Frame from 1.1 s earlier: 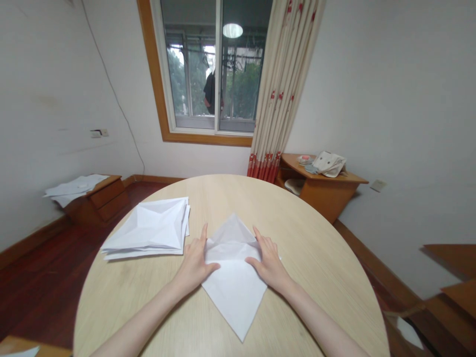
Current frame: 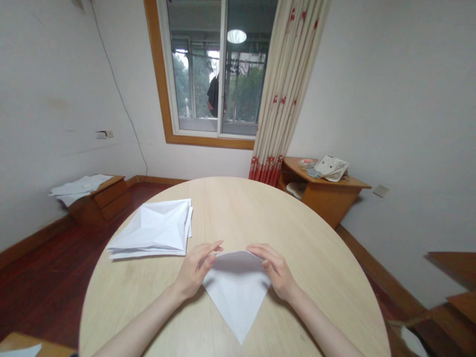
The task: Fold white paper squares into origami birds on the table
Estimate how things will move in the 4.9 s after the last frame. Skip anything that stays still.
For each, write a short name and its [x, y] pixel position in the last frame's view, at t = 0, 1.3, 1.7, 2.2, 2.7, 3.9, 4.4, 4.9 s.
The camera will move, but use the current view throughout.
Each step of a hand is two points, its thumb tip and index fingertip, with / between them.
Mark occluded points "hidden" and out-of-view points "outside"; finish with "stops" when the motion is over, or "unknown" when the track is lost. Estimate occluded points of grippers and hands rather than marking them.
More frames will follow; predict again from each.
left hand: [215, 255]/[223, 244] [224, 275]/[234, 275] [223, 274]/[233, 266] [223, 274]/[236, 261] [225, 275]/[236, 263] [232, 289]/[238, 262] [233, 288]/[234, 262] [230, 284]/[231, 258]
right hand: [264, 263]/[245, 253] [245, 274]/[237, 276] [246, 275]/[238, 279] [253, 269]/[244, 265] [275, 259]/[269, 259] [242, 276]/[237, 256] [243, 279]/[240, 257] [244, 280]/[244, 253]

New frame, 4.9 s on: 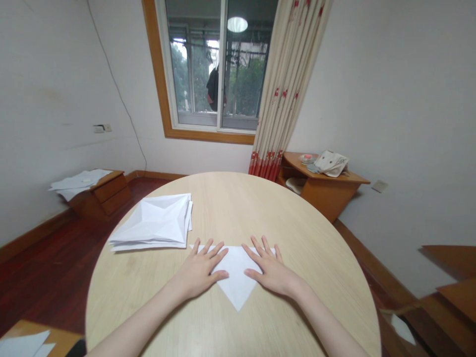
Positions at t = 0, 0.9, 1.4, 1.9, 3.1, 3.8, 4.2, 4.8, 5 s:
white paper square: [237, 272] [237, 271] [237, 272] [241, 273] [245, 259] [240, 251] [240, 249] stops
left hand: [230, 274]/[230, 250] [227, 292]/[231, 249] [229, 290]/[230, 249] [216, 254]/[225, 238] [224, 270]/[233, 255] [223, 272]/[237, 257] [213, 267]/[237, 262] [230, 281]/[229, 271] [230, 272]/[228, 273]
right hand: [244, 271]/[243, 246] [249, 294]/[241, 249] [248, 282]/[243, 250] [256, 249]/[248, 245] [270, 237]/[266, 222] [258, 256]/[242, 253] [255, 262]/[243, 255] [263, 312]/[242, 258] [263, 313]/[242, 259]

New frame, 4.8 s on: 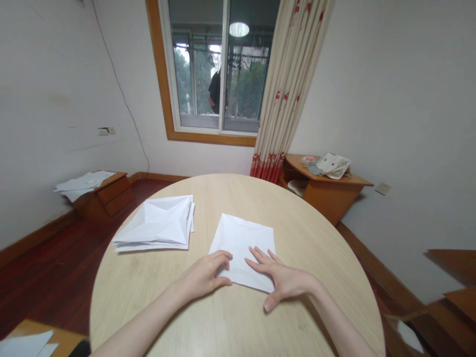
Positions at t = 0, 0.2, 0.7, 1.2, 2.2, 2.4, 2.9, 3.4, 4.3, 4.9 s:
white paper square: [242, 249] [242, 249] [243, 245] [244, 247] [240, 245] [239, 246] [236, 247] [235, 251] [234, 251] [230, 250]
left hand: [232, 283]/[231, 272] [231, 274]/[230, 274] [229, 264]/[231, 271] [227, 264]/[230, 270] [228, 265]/[226, 270] [229, 268]/[228, 273] [227, 275]/[231, 265] [236, 289]/[242, 271] [237, 294]/[243, 266] [237, 287]/[239, 264]
right hand: [264, 314]/[244, 260] [265, 315]/[244, 261] [261, 275]/[260, 282] [262, 252]/[272, 263] [250, 252]/[260, 226] [248, 253]/[263, 227] [248, 253]/[262, 226] [249, 252]/[259, 228] [249, 251]/[255, 228] [250, 253]/[254, 229]

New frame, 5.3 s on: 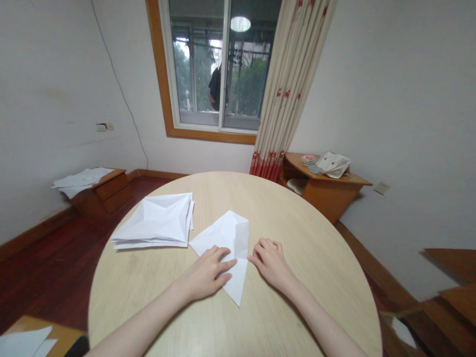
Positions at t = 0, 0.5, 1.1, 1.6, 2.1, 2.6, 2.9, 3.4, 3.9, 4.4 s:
left hand: [231, 275]/[240, 263] [228, 275]/[239, 262] [229, 276]/[239, 263] [229, 275]/[239, 263] [230, 276]/[239, 264] [230, 276]/[239, 263] [228, 269]/[236, 261] [232, 288]/[234, 249] [239, 310]/[241, 263] [228, 269]/[239, 257]
right hand: [250, 253]/[255, 260] [248, 259]/[253, 267] [249, 274]/[253, 279] [245, 291]/[251, 292] [244, 303]/[251, 300] [244, 308]/[253, 301] [238, 290]/[252, 289] [252, 254]/[240, 244] [253, 252]/[253, 255] [257, 251]/[257, 261]

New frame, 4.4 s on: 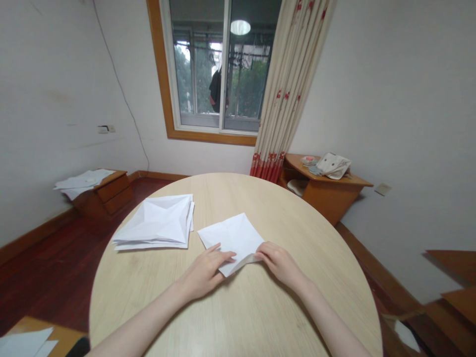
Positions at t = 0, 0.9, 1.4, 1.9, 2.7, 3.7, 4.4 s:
white paper square: [232, 243] [237, 248] stops
left hand: [227, 270]/[238, 258] [229, 262]/[222, 229] [227, 261]/[216, 226] stops
right hand: [256, 252]/[257, 261] [240, 263]/[244, 269] [240, 262]/[243, 273] [240, 266]/[242, 267] [241, 271]/[244, 271] [230, 276]/[241, 275] [243, 307]/[244, 278]

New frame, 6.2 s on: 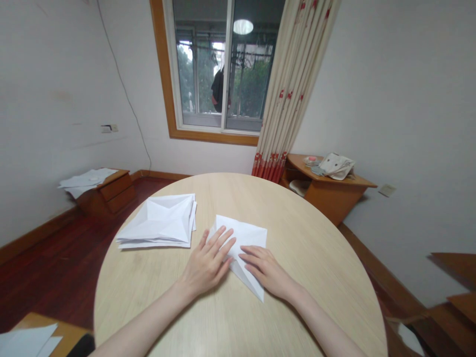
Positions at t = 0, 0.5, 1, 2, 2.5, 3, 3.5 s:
left hand: [228, 258]/[238, 239] [232, 261]/[235, 250] [238, 270]/[234, 269] [243, 298]/[236, 275] [238, 290]/[232, 274] [236, 272]/[232, 274] [231, 265]/[232, 270]
right hand: [247, 264]/[237, 257] [247, 263]/[238, 255] [250, 262]/[242, 253] [253, 303]/[244, 258] [259, 304]/[245, 259] [261, 295]/[249, 263] [268, 268]/[263, 270]

